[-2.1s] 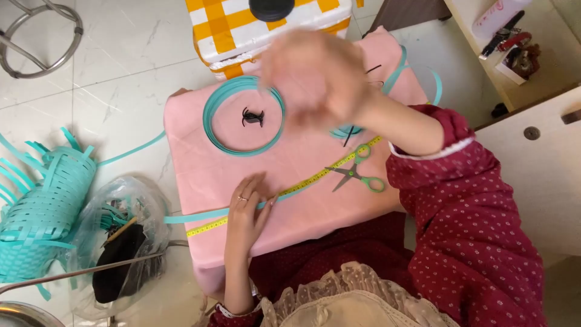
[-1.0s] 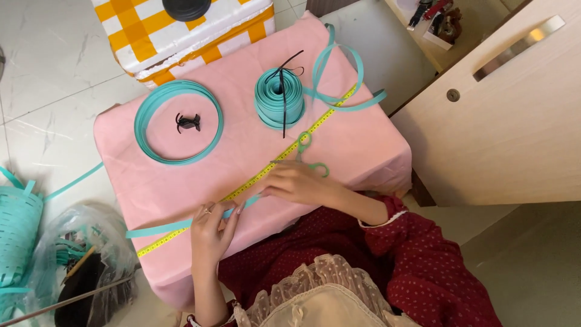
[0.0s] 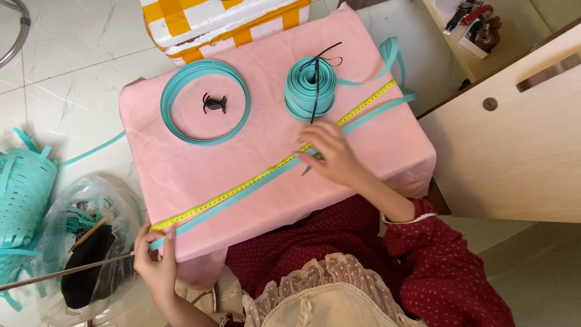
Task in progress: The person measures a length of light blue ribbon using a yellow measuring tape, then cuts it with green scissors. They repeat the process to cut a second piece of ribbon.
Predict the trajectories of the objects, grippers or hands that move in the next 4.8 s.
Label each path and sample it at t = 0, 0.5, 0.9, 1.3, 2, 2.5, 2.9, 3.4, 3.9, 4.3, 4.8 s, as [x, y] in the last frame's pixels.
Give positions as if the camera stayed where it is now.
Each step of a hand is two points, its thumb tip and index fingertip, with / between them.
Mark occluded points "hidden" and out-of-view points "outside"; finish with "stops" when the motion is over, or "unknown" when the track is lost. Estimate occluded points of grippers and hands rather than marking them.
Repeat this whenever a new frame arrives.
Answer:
yellow measuring tape: [280, 164] [287, 161] [272, 173] [293, 160] [264, 172] [289, 166] [293, 175] [294, 167] [294, 164] [294, 160] [297, 157]
light blue ribbon: [277, 174] [293, 167] [286, 176] [325, 161] [326, 141] [331, 177] [324, 177] [315, 165] stops
green-handled scissors: [310, 163] [310, 163] [326, 137] [342, 144] [322, 143] stops
left hand: [172, 232]/[166, 240] [163, 242]/[157, 237] [204, 223]/[192, 203] [217, 209]/[206, 187] [210, 205]/[198, 205] [248, 227]/[250, 225] [228, 231]/[219, 229] [218, 191]/[209, 185] [195, 199]/[198, 183] [219, 199]/[208, 194] [224, 183]/[210, 176]
right hand: [295, 156]/[299, 143] [242, 200]/[249, 189] [290, 167]/[287, 167] [343, 154]/[342, 130] [269, 177]/[264, 170] [249, 216]/[242, 213] [223, 203]/[226, 192] [237, 193]/[231, 191] [239, 193]/[227, 193] [235, 194]/[231, 190] [243, 183]/[236, 182]

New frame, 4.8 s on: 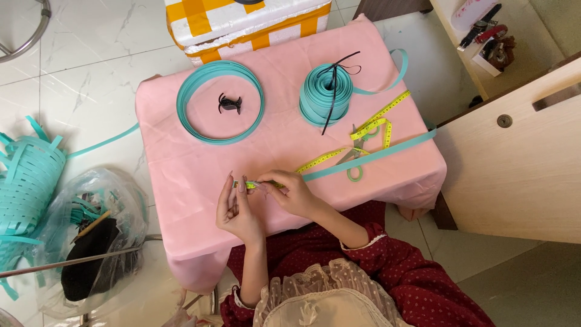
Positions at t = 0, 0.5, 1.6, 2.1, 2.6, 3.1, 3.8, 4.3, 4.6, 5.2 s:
yellow measuring tape: [315, 162] [314, 164] [314, 164] [314, 164] [269, 191] [264, 195] [263, 196] [264, 193] stops
light blue ribbon: [331, 170] [330, 170] [330, 170] [330, 170] [270, 188] [273, 190] [268, 197] [270, 196] [267, 193] [265, 194]
left hand: [242, 182]/[229, 175] [238, 186]/[229, 181] [240, 185]/[230, 180] [245, 186]/[232, 180] [192, 213]/[176, 213] [155, 234]/[137, 235] [127, 241]/[112, 246] [114, 232]/[100, 238] [107, 238]/[95, 242] [106, 238]/[94, 241]
right hand: [260, 184]/[254, 182] [258, 186]/[254, 187] [260, 186]/[254, 186] [260, 185]/[254, 184] [278, 184]/[274, 186] [308, 181]/[304, 180] [344, 167]/[346, 169] [356, 168]/[349, 167] [362, 159]/[366, 154] [361, 161]/[363, 158]

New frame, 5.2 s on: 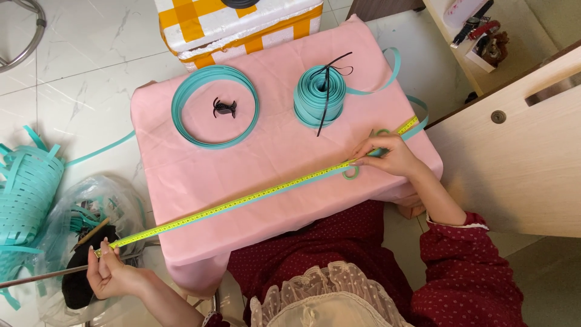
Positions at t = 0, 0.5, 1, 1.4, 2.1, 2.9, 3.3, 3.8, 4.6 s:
left hand: [104, 245]/[91, 250] [108, 241]/[96, 247] [108, 244]/[97, 248] [102, 248]/[92, 252] [107, 244]/[98, 249] stops
right hand: [356, 161]/[357, 158] [353, 161]/[370, 160] [362, 147]/[372, 154] [363, 158]/[378, 156] [383, 147]/[384, 144] [380, 159]/[391, 144] [384, 160]/[395, 139] [386, 155]/[405, 141] [349, 169]/[358, 133]

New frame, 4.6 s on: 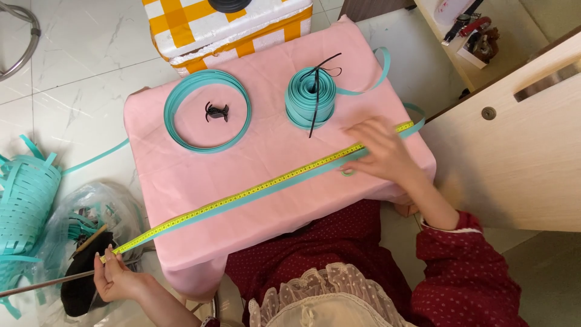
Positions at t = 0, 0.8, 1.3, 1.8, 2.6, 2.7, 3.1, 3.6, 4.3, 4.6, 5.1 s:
yellow measuring tape: [257, 189] [256, 196] [254, 198] [253, 193] [257, 185] [258, 185] [258, 191] [248, 199] [262, 199] [261, 196] [259, 192]
left hand: [107, 251]/[97, 255] [106, 253]/[97, 257] [103, 253]/[94, 257] [107, 240]/[93, 242] [119, 228]/[104, 225] [118, 228]/[104, 227] [111, 232]/[97, 231] [115, 235]/[101, 235] [113, 234]/[101, 236] [112, 236]/[99, 238] [110, 239]/[99, 239]
right hand: [339, 169]/[347, 133] [296, 182]/[305, 178] [300, 181]/[299, 172] [346, 161]/[343, 162] [358, 152]/[357, 151] [358, 155]/[357, 152] [354, 163]/[354, 163] [353, 168]/[356, 166] [357, 176]/[366, 180] [372, 164]/[390, 167] [370, 158]/[361, 157]

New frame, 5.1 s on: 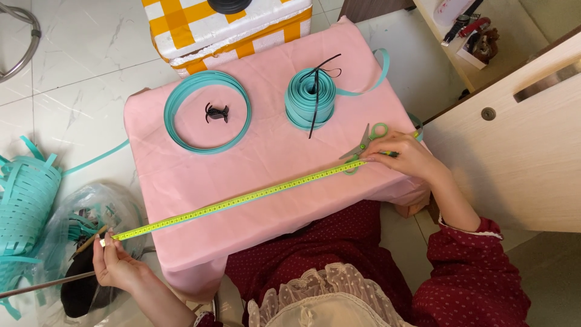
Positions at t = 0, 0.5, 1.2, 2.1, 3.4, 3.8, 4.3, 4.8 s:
yellow measuring tape: [259, 193] [259, 193] [284, 196] [294, 195] [299, 174] [294, 174] [269, 191] [292, 187]
light blue ribbon: [259, 197] [259, 197] [273, 194] [290, 195] [285, 168] [290, 167] [266, 189] [288, 185]
left hand: [110, 240]/[99, 239] [110, 241]/[96, 238] [245, 208]/[245, 193] [286, 199]/[294, 205] [179, 225]/[187, 224] [175, 228]/[183, 233] [172, 234]/[180, 235] [176, 237]/[185, 235]
right hand: [369, 158]/[361, 157] [367, 157]/[363, 160] [317, 178]/[320, 184] [299, 184]/[298, 194] [418, 128]/[423, 133] [380, 130]/[380, 125] [271, 200]/[269, 188] [314, 176]/[314, 188]

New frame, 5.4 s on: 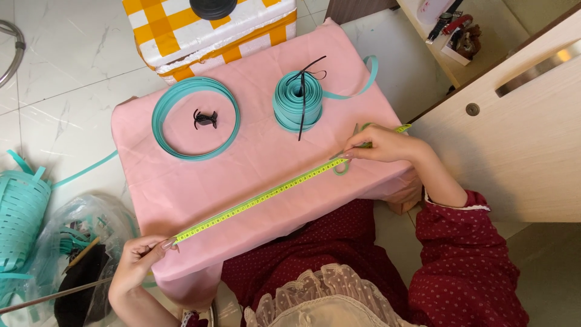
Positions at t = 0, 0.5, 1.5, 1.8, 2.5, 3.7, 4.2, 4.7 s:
yellow measuring tape: [286, 186] [286, 185] [298, 164] [310, 162] [310, 160] [304, 159] stops
light blue ribbon: [283, 184] [283, 183] [237, 178] [243, 183] [237, 191] stops
green-handled scissors: [352, 144] [352, 144] [352, 144] [352, 144] [352, 144] [358, 153] [364, 173] [361, 186]
left hand: [167, 245]/[176, 244] [166, 246]/[175, 243] [296, 174]/[300, 156] [306, 155]/[302, 172] [302, 159]/[302, 175] [299, 158]/[301, 173] stops
right hand: [346, 156]/[341, 162] [357, 147]/[355, 153] [338, 147]/[338, 156] [339, 148]/[340, 155] [334, 149]/[332, 154] [362, 179]/[362, 144] [375, 189]/[377, 180] [373, 193]/[366, 185]

